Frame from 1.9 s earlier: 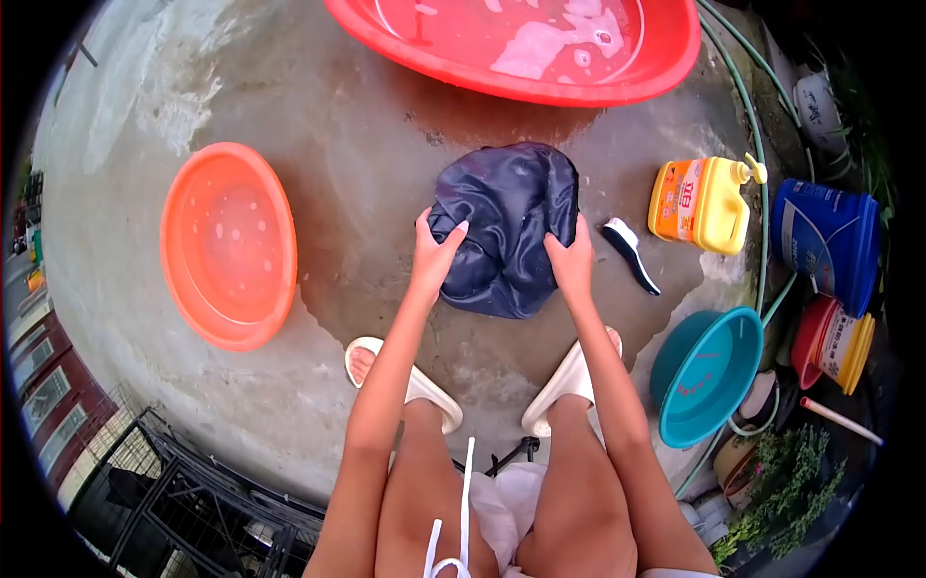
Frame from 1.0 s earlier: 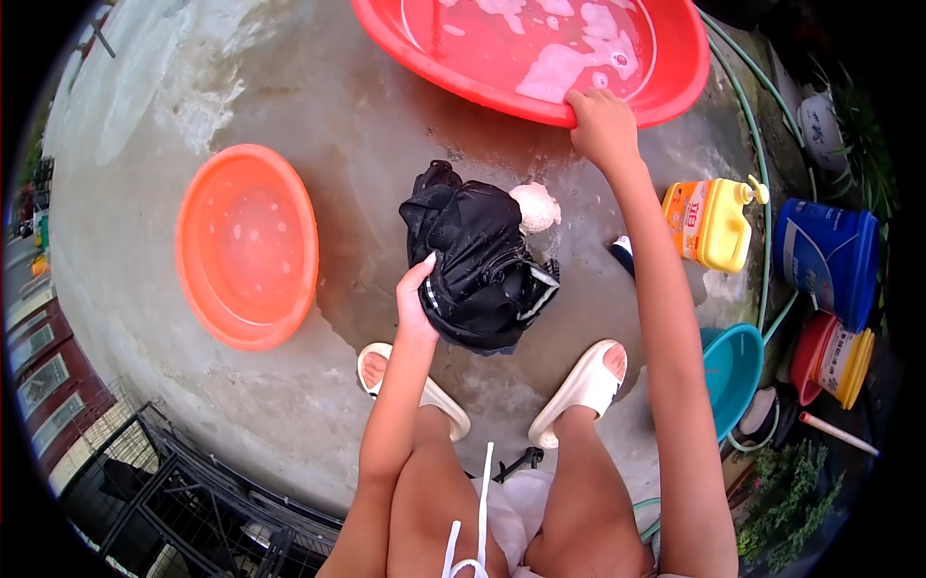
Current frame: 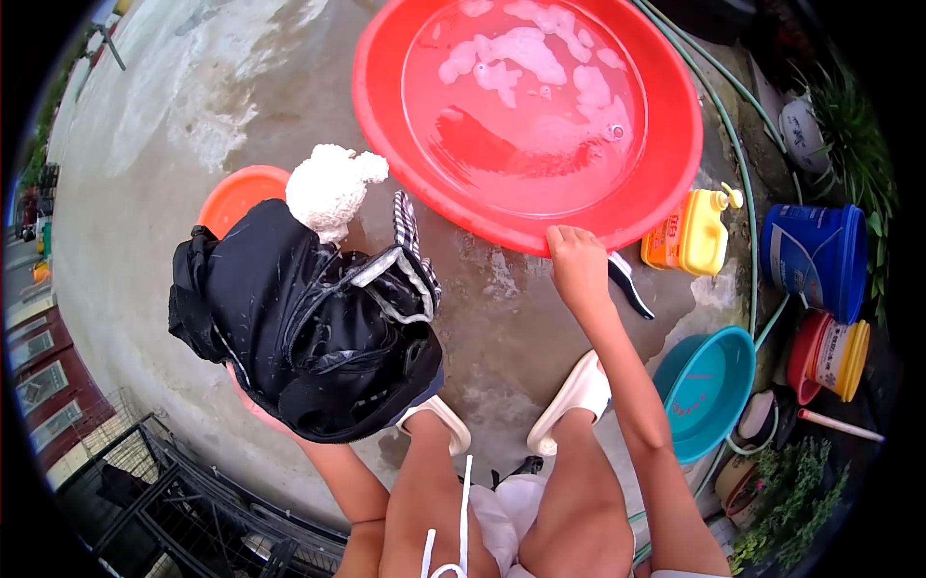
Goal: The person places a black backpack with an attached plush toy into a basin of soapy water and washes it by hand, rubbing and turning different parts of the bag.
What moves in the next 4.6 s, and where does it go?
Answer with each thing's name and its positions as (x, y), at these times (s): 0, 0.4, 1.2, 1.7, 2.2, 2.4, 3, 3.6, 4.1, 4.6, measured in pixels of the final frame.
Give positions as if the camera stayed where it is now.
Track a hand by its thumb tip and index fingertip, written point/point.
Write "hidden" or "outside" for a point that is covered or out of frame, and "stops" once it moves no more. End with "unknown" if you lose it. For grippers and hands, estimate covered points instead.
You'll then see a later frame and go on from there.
black bag with plush toy: hidden hidden (581, 243) (556, 259) (534, 232) (537, 248) (539, 262) (555, 278) (538, 278) (537, 290)
large red basin: (527, 116) (536, 198) (536, 224) stops
right hand: (562, 249)/(560, 243) (565, 370)/(564, 356) (638, 300)/(623, 284) (585, 275)/(611, 246) (586, 277)/(599, 240) (589, 285)/(606, 244) (583, 303)/(585, 285) (596, 263)/(610, 224) (562, 288)/(578, 232) (555, 323)/(550, 260)

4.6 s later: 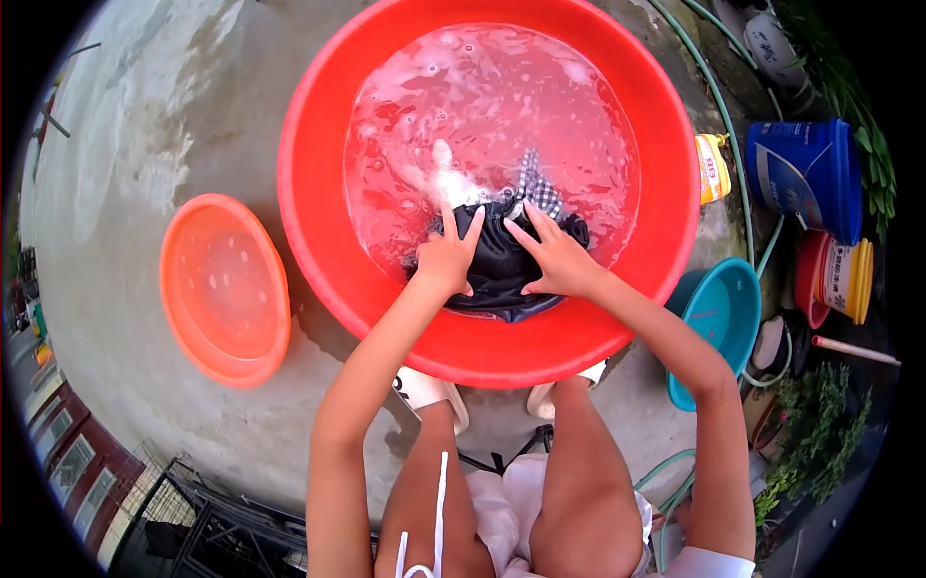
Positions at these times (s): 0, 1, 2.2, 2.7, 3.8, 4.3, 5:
black bag with plush toy: (503, 257) (511, 254) (503, 217) (505, 214) (501, 205) (496, 198) (488, 225)
left hand: (464, 294)/(479, 211) (475, 242)/(472, 236) (473, 288)/(519, 240) (489, 244)/(510, 232) (472, 240)/(481, 226) (475, 237)/(501, 205) (463, 195)/(475, 178)
right hand: (530, 288)/(509, 222) (511, 235)/(505, 204) (565, 282)/(524, 244) (549, 271)/(510, 242) (508, 271)/(485, 256) (508, 256)/(504, 238) (527, 218)/(517, 186)

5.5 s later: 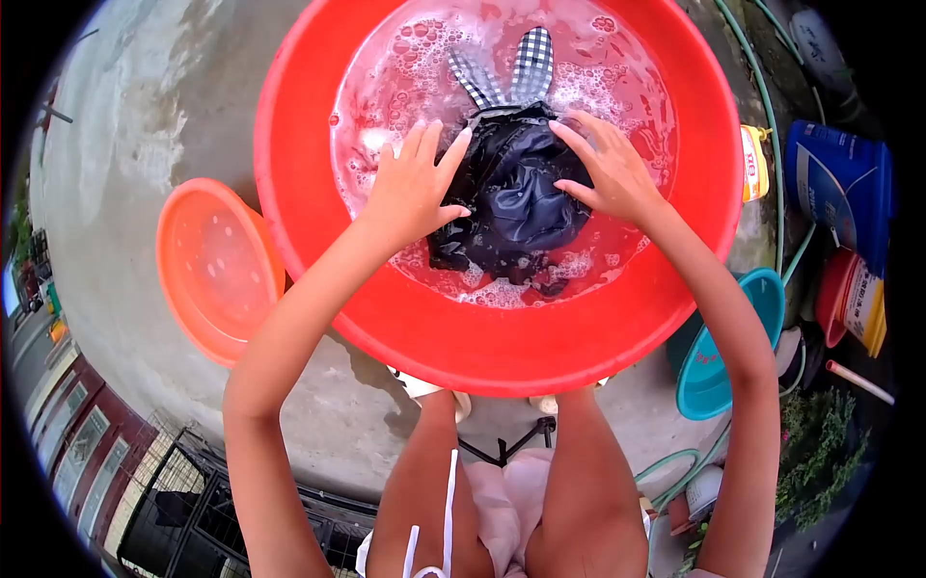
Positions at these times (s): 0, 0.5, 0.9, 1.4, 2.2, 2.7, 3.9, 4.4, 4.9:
black bag with plush toy: (509, 191) (518, 199) (512, 173) (520, 198) (524, 191) (513, 187) (505, 174) (488, 178) (499, 181)
left hand: (462, 207)/(468, 133) (461, 185)/(488, 145) (478, 165)/(481, 133) (518, 206)/(515, 133) (509, 164)/(496, 149) (550, 190)/(526, 110) (528, 114)/(519, 103) (518, 124)/(503, 129) (474, 168)/(419, 186)
right hand: (567, 178)/(559, 124) (541, 172)/(525, 141) (546, 141)/(541, 93) (522, 211)/(542, 142) (544, 173)/(547, 127) (548, 187)/(581, 117) (516, 154)/(547, 109) (528, 123)/(527, 130) (548, 151)/(569, 122)

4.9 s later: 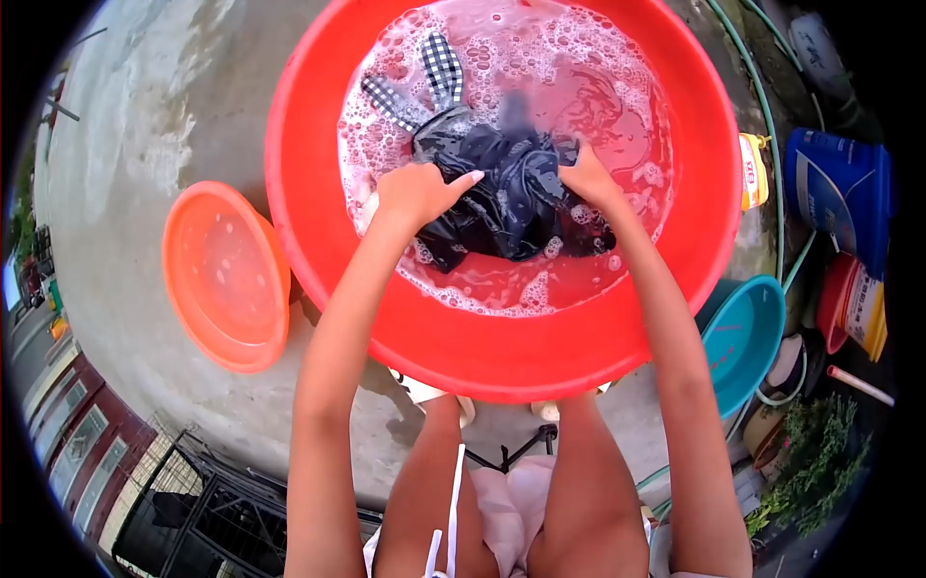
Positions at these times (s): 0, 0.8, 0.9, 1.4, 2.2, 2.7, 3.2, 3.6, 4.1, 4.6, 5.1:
black bag with plush toy: (503, 191) (497, 214) (491, 214) (506, 205) (532, 173) (532, 159) (537, 239) (541, 187) (509, 179) stops
left hand: (479, 177)/(426, 194) (435, 193)/(396, 199) (452, 219)/(411, 201) (389, 200)/(400, 169) (461, 184)/(442, 165) (494, 232)/(497, 216) (413, 264)/(401, 260) (416, 183)/(408, 154) (484, 215)/(486, 182) (438, 224)/(443, 193) (492, 172)/(502, 133)
right hand: (551, 161)/(571, 132) (558, 224)/(577, 200) (542, 248)/(558, 211) (601, 189)/(609, 181) (630, 191)/(643, 188) (583, 242)/(579, 218) (654, 277)/(657, 261) (650, 190)/(662, 188) (553, 212)/(557, 185) (596, 210)/(592, 184) (548, 170)/(537, 127)

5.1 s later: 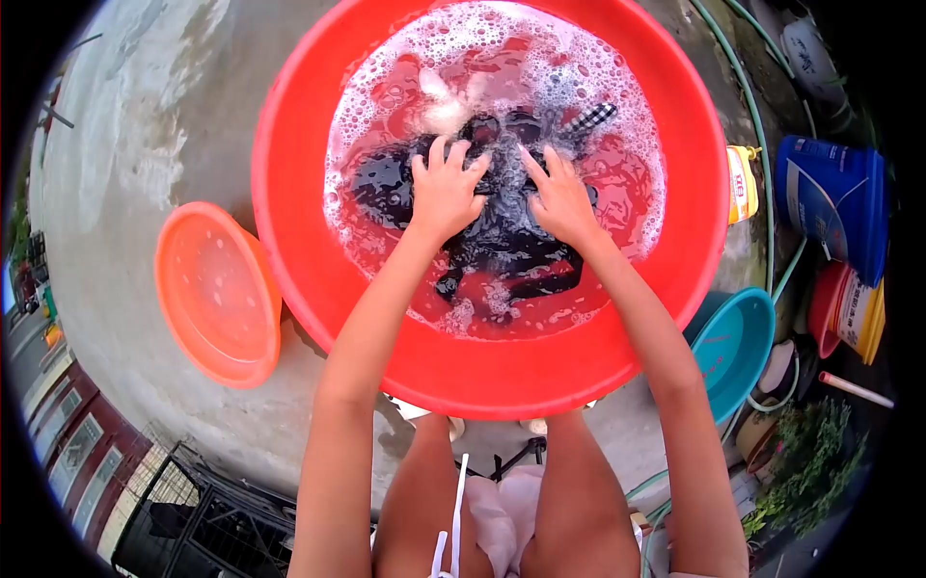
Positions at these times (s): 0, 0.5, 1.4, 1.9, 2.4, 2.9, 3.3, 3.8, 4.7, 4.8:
black bag with plush toy: (489, 202) (487, 207) (477, 236) (485, 236) (483, 244) (490, 238) (503, 251) (502, 242) (543, 219) (548, 225)
left hand: (478, 194)/(488, 156) (492, 156)/(480, 125) (465, 221)/(477, 208) (469, 201)/(474, 177) (433, 295)/(461, 281) (457, 233)/(478, 220) (455, 295)/(468, 278) (481, 285)/(495, 271) (368, 160)/(389, 166) (378, 183)/(382, 174)
right hand: (534, 191)/(523, 149) (530, 166)/(528, 155) (517, 232)/(498, 212) (524, 194)/(509, 176) (523, 284)/(484, 239) (518, 222)/(503, 181) (569, 278)/(539, 256) (521, 259)/(503, 242) (714, 183)/(703, 169) (726, 192)/(715, 174)

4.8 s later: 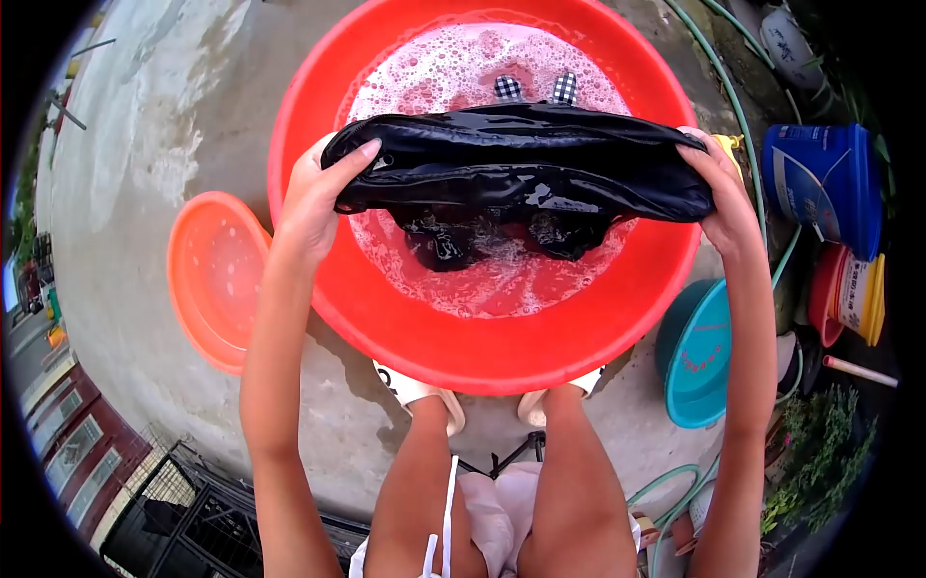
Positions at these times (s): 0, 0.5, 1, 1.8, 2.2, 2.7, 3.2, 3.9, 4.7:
black bag with plush toy: (517, 176) (492, 186) (497, 189) (482, 195) (491, 222) (498, 135) (481, 91) (502, 137) (507, 222)
left hand: (375, 144)/(379, 141) (439, 256)/(448, 235) (433, 242)/(433, 224) (381, 148)/(389, 153) (394, 208)/(407, 215) (383, 31)/(405, 43) (368, 53)/(369, 49) (431, 227)/(430, 206) (372, 192)/(380, 192)
right hand: (681, 143)/(670, 132) (560, 233)/(562, 214) (563, 250)/(565, 238) (580, 186)/(578, 190) (590, 216)/(578, 235) (629, 53)/(609, 74) (604, 65)/(609, 68) (557, 222)/(569, 217) (639, 193)/(629, 196)

